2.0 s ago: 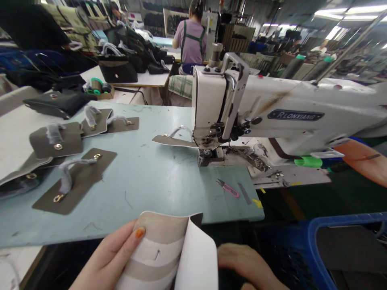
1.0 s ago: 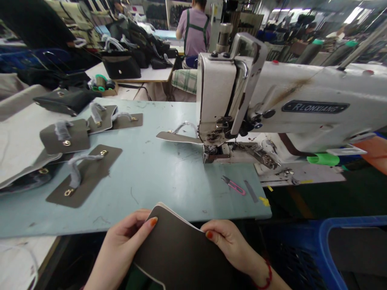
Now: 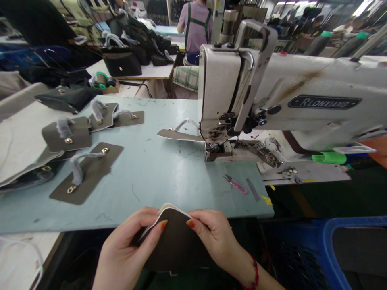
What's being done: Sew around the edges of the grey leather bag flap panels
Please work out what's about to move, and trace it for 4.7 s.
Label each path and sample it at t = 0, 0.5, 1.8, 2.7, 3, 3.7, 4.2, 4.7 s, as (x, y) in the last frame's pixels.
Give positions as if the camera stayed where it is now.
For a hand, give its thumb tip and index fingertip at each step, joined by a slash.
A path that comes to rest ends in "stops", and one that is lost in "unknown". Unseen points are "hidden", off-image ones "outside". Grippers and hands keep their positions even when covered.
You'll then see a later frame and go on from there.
grey leather flap panel with wrapped handle: (172, 240) (172, 236) (180, 244) (179, 199) (175, 164) (198, 151) stops
left hand: (163, 225)/(162, 228) (173, 226)/(177, 230) (167, 222)/(168, 237) (176, 223)/(182, 215) (190, 180)/(192, 182) (204, 142)/(203, 139) (205, 147)/(207, 149) (208, 149)/(204, 155)
right hand: (189, 219)/(178, 222) (181, 217)/(171, 222) (190, 214)/(192, 224) (196, 220)/(194, 232) (196, 186)/(193, 200) (206, 154)/(202, 165) stops

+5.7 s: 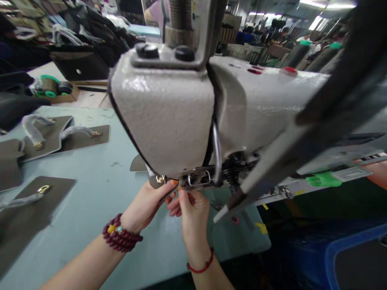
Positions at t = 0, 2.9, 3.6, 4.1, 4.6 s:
grey leather flap panel with wrapped handle: (162, 184) (164, 208) (123, 218) (125, 207) (129, 204)
pink thread snips: (235, 219) (219, 208) (227, 211) stops
left hand: (179, 182)/(175, 188) (155, 220)/(163, 219) (174, 211)/(180, 186) (175, 197)/(175, 182) (172, 196)/(170, 191)
right hand: (181, 188)/(173, 202) (223, 211)/(217, 202) (188, 202)/(178, 210) (189, 193)/(183, 208) (199, 194)/(190, 210)

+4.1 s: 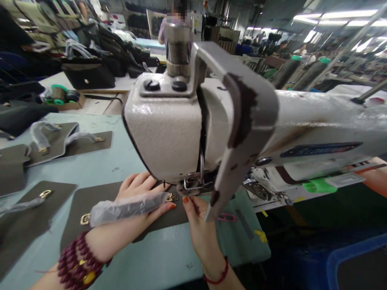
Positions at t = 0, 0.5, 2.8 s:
grey leather flap panel with wrapped handle: (124, 211) (128, 209) (152, 192)
left hand: (173, 202)/(173, 187) (171, 201)/(169, 197) unknown
right hand: (186, 198)/(181, 214) (196, 199)/(187, 215) (184, 188)/(181, 213)

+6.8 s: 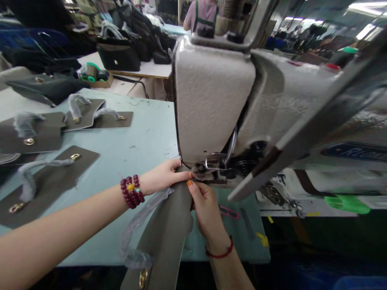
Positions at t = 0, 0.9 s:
grey leather flap panel with wrapped handle: (162, 238) (179, 232)
left hand: (194, 173)/(193, 172) (170, 223)/(179, 201)
right hand: (189, 182)/(188, 195) (194, 214)/(186, 226)

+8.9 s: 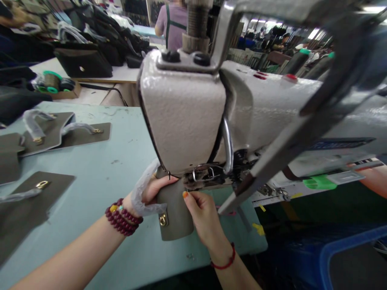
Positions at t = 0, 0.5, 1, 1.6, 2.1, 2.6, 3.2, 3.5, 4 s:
grey leather flap panel with wrapped handle: (174, 205) (176, 200) (176, 198) (177, 197) (179, 200) (174, 199) (170, 201) (168, 202) (167, 197)
right hand: (185, 192)/(189, 209) (188, 194)/(187, 207) (196, 190)/(195, 198) (197, 186)/(196, 199) (192, 189)/(189, 201) (187, 192)/(184, 205) (188, 206)/(183, 222) (187, 206)/(184, 224) (189, 199)/(185, 221)

